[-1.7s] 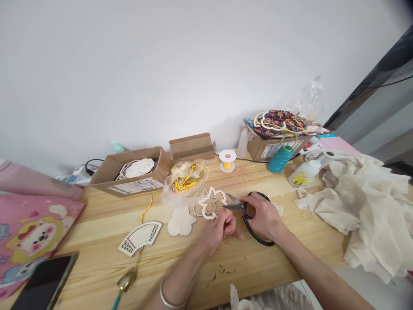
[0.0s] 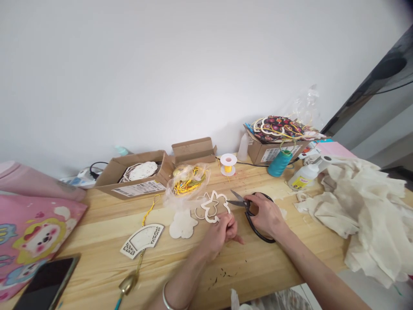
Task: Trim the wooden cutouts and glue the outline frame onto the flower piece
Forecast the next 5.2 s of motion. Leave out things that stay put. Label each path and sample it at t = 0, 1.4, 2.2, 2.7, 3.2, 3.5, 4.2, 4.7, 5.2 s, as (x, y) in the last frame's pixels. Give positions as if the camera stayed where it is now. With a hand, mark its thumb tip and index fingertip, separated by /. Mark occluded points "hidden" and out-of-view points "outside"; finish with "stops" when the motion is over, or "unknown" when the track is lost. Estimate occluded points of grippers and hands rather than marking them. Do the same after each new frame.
black-handled scissors: (250, 209) (268, 209) (294, 179) (294, 185) (292, 188) (277, 193) (247, 196) (241, 205) (243, 204)
flower-shaped wooden outline frame: (216, 207) (237, 210) (270, 172) (266, 180) (262, 182) (249, 189) (220, 202) (208, 196) (209, 197)
left hand: (232, 213)/(229, 227) (243, 206)/(242, 220) (252, 205)/(252, 194) (244, 200)/(246, 194) unknown
right hand: (251, 211)/(243, 200) (272, 209)/(259, 199) (274, 180)/(280, 167) (271, 187)/(277, 174) (269, 188)/(276, 174) (256, 195)/(260, 183) (234, 199)/(235, 188) (236, 210)/(236, 199) (238, 205)/(237, 196)

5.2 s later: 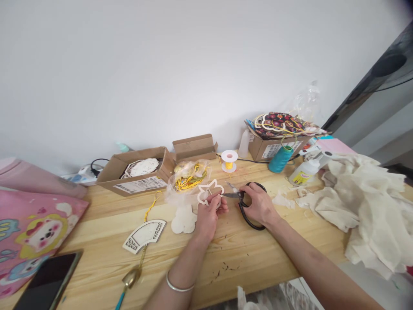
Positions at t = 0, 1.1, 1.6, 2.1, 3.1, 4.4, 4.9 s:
black-handled scissors: (244, 200) (244, 199) (243, 203) (243, 202) (246, 197) (246, 201) (251, 195)
flower-shaped wooden outline frame: (210, 193) (210, 195) (210, 198) (210, 197) (210, 197) (212, 197) (217, 198)
left hand: (221, 194)/(222, 191) (223, 197)/(226, 201) (222, 200)/(223, 200) (223, 199)/(225, 204) (223, 201)/(225, 199) (224, 200)/(226, 201) (228, 204)/(231, 202)

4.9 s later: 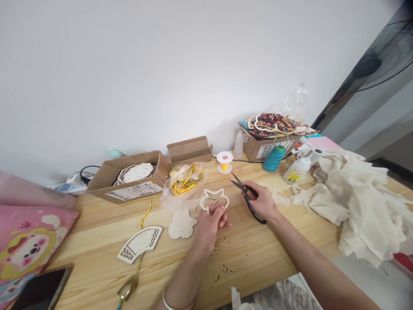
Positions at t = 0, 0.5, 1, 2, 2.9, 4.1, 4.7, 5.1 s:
flower-shaped wooden outline frame: (214, 201) (220, 200) (215, 198) (215, 198) (216, 201) (218, 199) (223, 200) (225, 201)
left hand: (225, 206)/(228, 204) (231, 206)/(233, 207) (227, 202)/(227, 198) (228, 204)/(230, 200) (229, 206)/(231, 203) (231, 204)/(234, 203) (235, 210)/(235, 212) (236, 211)/(235, 211)
right hand: (242, 196)/(236, 187) (240, 200)/(233, 190) (244, 205)/(242, 196) (243, 202)/(241, 195) (243, 199)/(243, 191) (245, 201)/(241, 193) (240, 193)/(235, 182) (235, 193)/(229, 182)

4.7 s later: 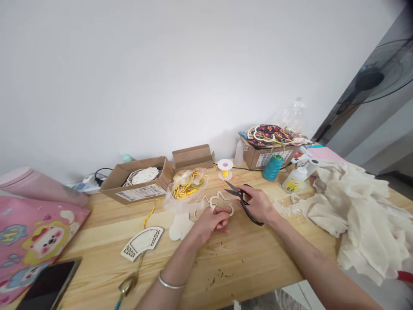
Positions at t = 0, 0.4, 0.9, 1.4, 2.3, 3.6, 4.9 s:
black-handled scissors: (244, 199) (243, 195) (298, 170) (290, 178) (288, 182) (243, 201) (242, 201)
flower-shaped wooden outline frame: (221, 204) (224, 205) (264, 162) (262, 169) (259, 175) (213, 198) (212, 197)
left hand: (233, 215)/(233, 217) (233, 216)/(233, 216) (263, 215)/(256, 199) (233, 205)/(229, 193) (284, 225)/(279, 202) (224, 205)/(223, 198) (225, 203)/(223, 198)
right hand: (238, 199)/(235, 188) (233, 198)/(228, 188) (276, 172)/(281, 159) (274, 176)/(278, 164) (271, 181)/(274, 170) (240, 203)/(235, 195) (242, 204)/(236, 194)

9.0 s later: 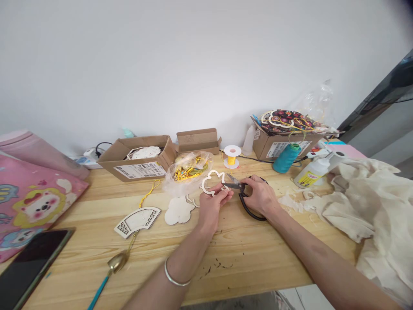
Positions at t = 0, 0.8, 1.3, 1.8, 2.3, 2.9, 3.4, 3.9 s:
black-handled scissors: (245, 191) (249, 191) (249, 193) (246, 189) (245, 191) (244, 191) (246, 185) (260, 185)
flower-shaped wooden outline frame: (214, 183) (218, 183) (217, 184) (218, 185) (213, 182) (213, 183) (221, 188) (220, 185)
right hand: (244, 193)/(240, 184) (248, 193)/(242, 184) (247, 195)/(241, 187) (244, 190)/(241, 182) (243, 193)/(239, 184) (242, 193)/(239, 184) (246, 187)/(242, 180) (258, 187)/(252, 176)

